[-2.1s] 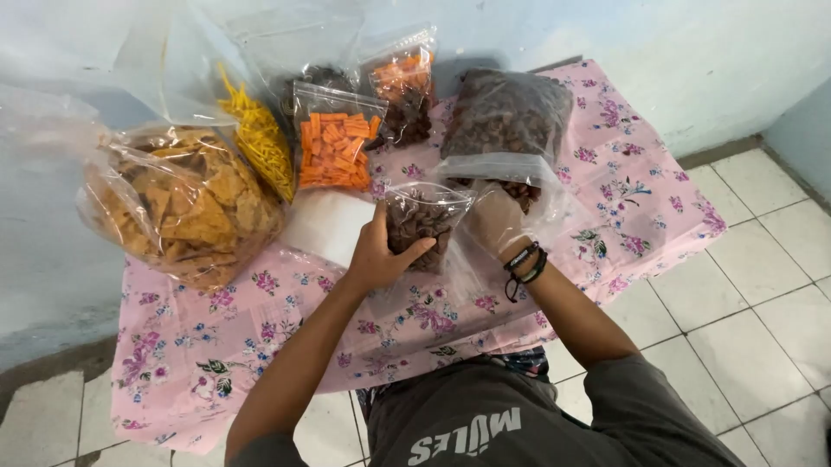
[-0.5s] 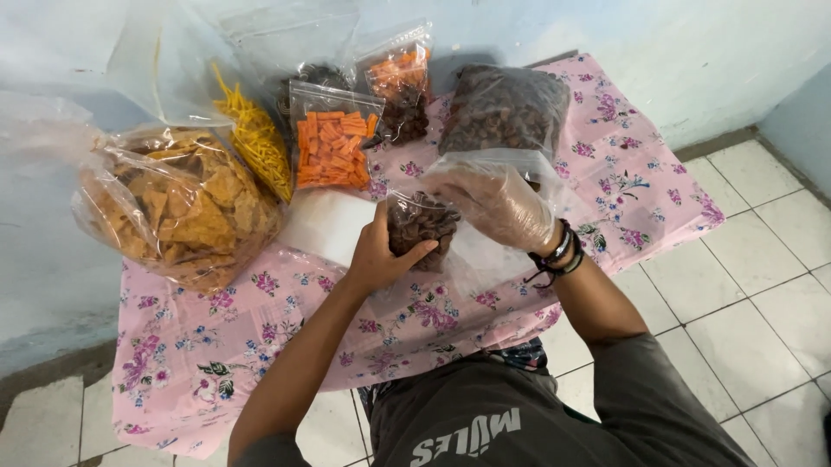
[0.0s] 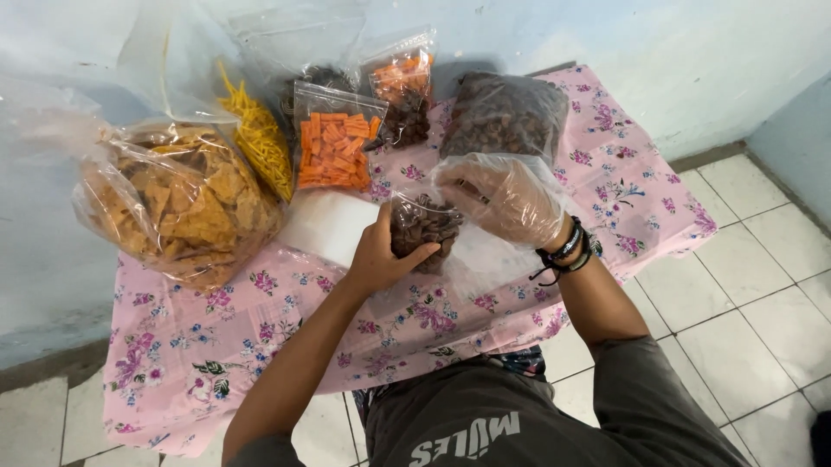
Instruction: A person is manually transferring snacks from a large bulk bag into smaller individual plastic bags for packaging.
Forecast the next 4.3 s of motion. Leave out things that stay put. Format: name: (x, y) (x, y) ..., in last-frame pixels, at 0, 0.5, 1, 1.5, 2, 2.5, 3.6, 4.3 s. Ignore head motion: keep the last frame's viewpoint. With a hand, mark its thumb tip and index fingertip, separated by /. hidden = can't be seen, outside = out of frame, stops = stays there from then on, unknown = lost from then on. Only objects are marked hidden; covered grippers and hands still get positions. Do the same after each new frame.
small zip bag full of brown snacks: (423, 230) (395, 210) (398, 205) (401, 209) (421, 218) (420, 223) (390, 212) (396, 208)
left hand: (435, 248)/(407, 206) (417, 227)/(380, 185) (404, 212)/(354, 173) (409, 216)/(370, 173) (433, 244)/(402, 195) (435, 249)/(405, 211) (403, 224)/(362, 178) (419, 232)/(379, 187)
right hand: (438, 190)/(441, 171) (477, 184)/(480, 183) (461, 217)/(470, 211) (461, 208)/(467, 200) (485, 181)/(493, 171) (434, 183)/(435, 182) (456, 214)/(462, 198) (456, 204)/(460, 196)

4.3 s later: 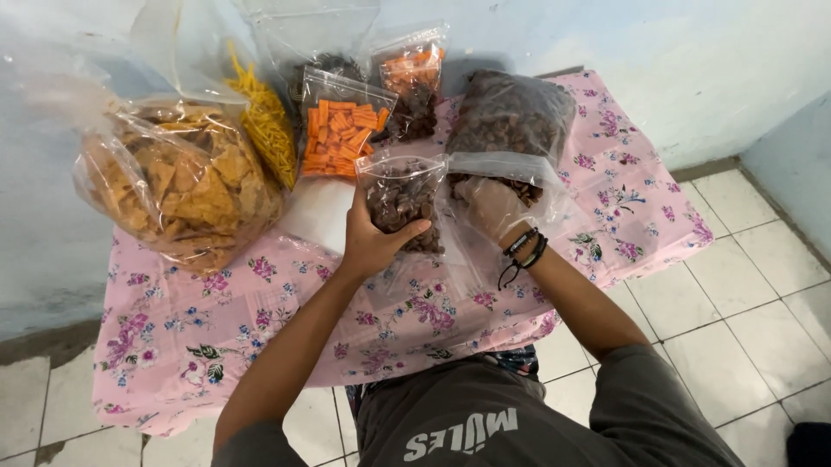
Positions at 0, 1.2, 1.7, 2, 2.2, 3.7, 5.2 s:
small zip bag full of brown snacks: (403, 202) (414, 214) (428, 230) (423, 224) (422, 222) (405, 209) (413, 217)
left hand: (425, 228)/(387, 181) (434, 246)/(398, 184) (444, 262)/(415, 209) (442, 256)/(411, 199) (438, 251)/(406, 197) (415, 229)/(375, 170) (431, 235)/(403, 187)
right hand: (458, 203)/(463, 195) (488, 197)/(484, 186) (432, 197)/(404, 200) (432, 188)/(397, 171) (439, 189)/(404, 175) (431, 231)/(435, 229) (442, 208)/(449, 204)

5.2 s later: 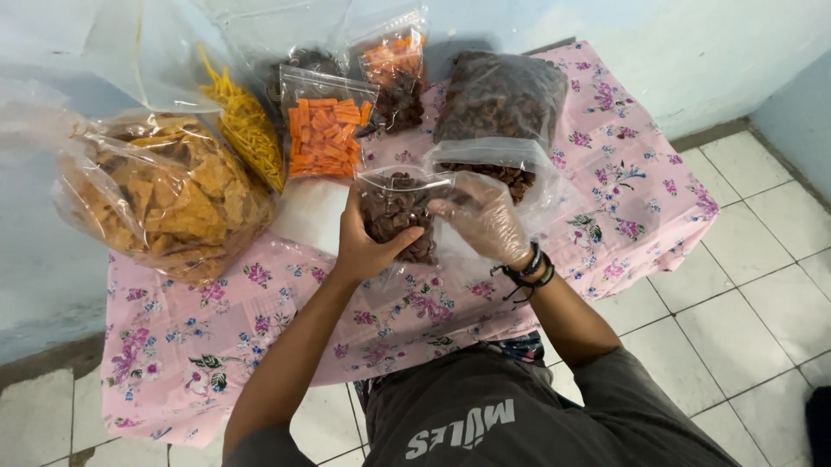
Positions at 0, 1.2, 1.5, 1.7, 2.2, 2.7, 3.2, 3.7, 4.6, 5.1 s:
small zip bag full of brown snacks: (399, 213) (442, 154) (427, 161) (419, 168) (420, 223) (434, 239) (440, 238) (442, 246) (446, 259) (443, 260)
left hand: (418, 231)/(386, 182) (402, 228)/(348, 165) (421, 241)/(383, 179) (417, 226)/(384, 176) (415, 250)/(401, 177) (447, 224)/(438, 190) (450, 222)/(447, 211) (449, 224)/(445, 220) (463, 236)/(460, 236) (464, 234)/(463, 233)
right hand: (429, 201)/(436, 197) (513, 123)/(507, 108) (494, 138)/(491, 130) (491, 146)/(488, 132) (449, 183)/(448, 184) (449, 236)/(439, 207) (467, 224)/(475, 214) (484, 229)/(491, 221) (464, 244)/(471, 232) (465, 242)/(467, 231)

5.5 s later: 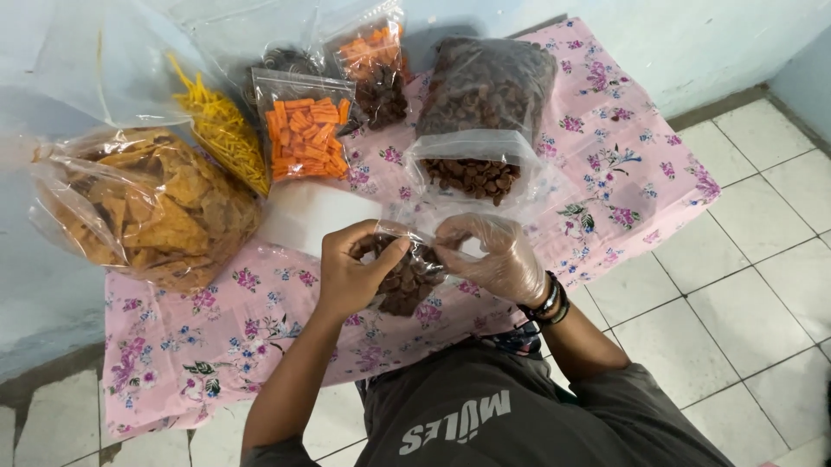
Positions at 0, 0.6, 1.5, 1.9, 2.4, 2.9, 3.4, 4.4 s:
small zip bag full of brown snacks: (406, 272) (410, 287) (407, 290) (408, 284) (412, 258) (420, 258) (414, 268) (419, 274)
left hand: (409, 235)/(411, 228) (421, 251)/(430, 252) (429, 244)/(427, 245) (434, 251)/(435, 249) (411, 232)/(413, 221) (401, 251)/(412, 234) (391, 264)/(393, 263) (409, 269)/(410, 267)
right hand: (426, 247)/(433, 232) (430, 266)/(440, 252) (428, 269)/(432, 247) (427, 273)/(433, 256) (457, 259)/(448, 229) (456, 247)/(455, 246) (433, 257)/(433, 256) (432, 264)/(429, 261)

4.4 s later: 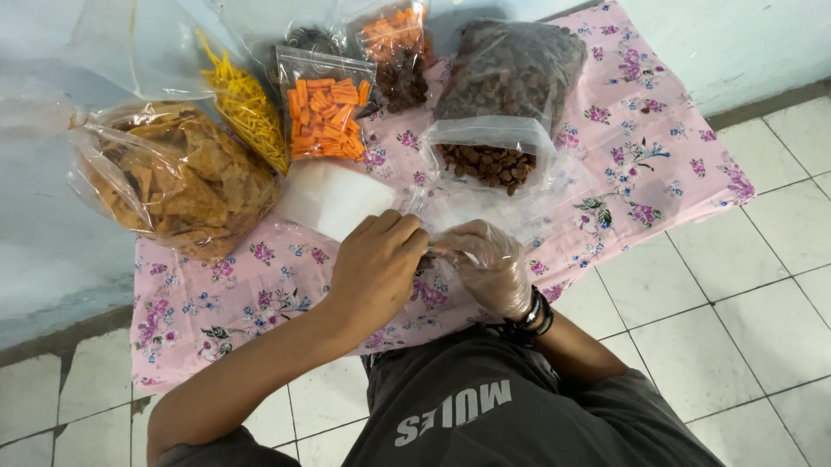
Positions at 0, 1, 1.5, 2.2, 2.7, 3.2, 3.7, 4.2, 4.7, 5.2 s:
small zip bag full of brown snacks: (426, 257) (408, 244) (402, 250) (398, 258) (401, 261) (371, 233) (345, 170) (405, 66) (406, 48) (417, 60)
small zip bag partly filled with brown snacks: (400, 77) (400, 77) (400, 77) (400, 77) (400, 77) (400, 77) (402, 52) outside (526, 72) (465, 160)
left hand: (416, 251)/(418, 249) (383, 253)/(382, 245) (364, 248)/(365, 250) (371, 254)/(365, 268) (383, 259)/(380, 270) (360, 224)/(360, 223) (310, 146)/(316, 144) outside (368, 22)/(386, 16) (425, 14)/outside
right hand: (441, 248)/(438, 245) (452, 224)/(451, 220) (439, 232)/(442, 230) (430, 246)/(427, 244) (429, 244)/(429, 253) (406, 93)/(427, 76) (411, 13)/(408, 20) outside (604, 48)/(589, 44) (507, 141)/(498, 121)

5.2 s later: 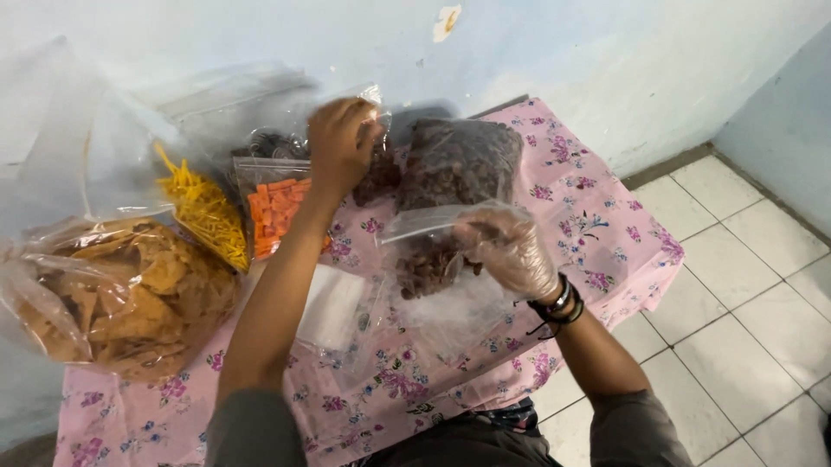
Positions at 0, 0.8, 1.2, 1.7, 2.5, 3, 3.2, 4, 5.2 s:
small zip bag full of brown snacks: (377, 162) (357, 157) stops
small zip bag partly filled with brown snacks: (432, 252) (337, 254) (346, 265) (345, 252) (340, 252) (339, 253) (340, 253) (335, 249) (314, 258)
left hand: (381, 125)/(374, 113) (357, 272)/(341, 244) (373, 278)/(336, 259) (348, 253)/(326, 238) (352, 242)/(341, 215) (356, 246)/(341, 215) (355, 248)/(341, 215) (348, 249)/(347, 218) (349, 287)/(339, 265)
right hand: (469, 233)/(458, 215) (331, 251)/(347, 218) (341, 255)/(356, 232) (342, 275)/(354, 227) (347, 256)/(340, 237) (339, 261)/(336, 240) (342, 263)/(341, 241) (346, 257)/(347, 253) (352, 264)/(345, 270)

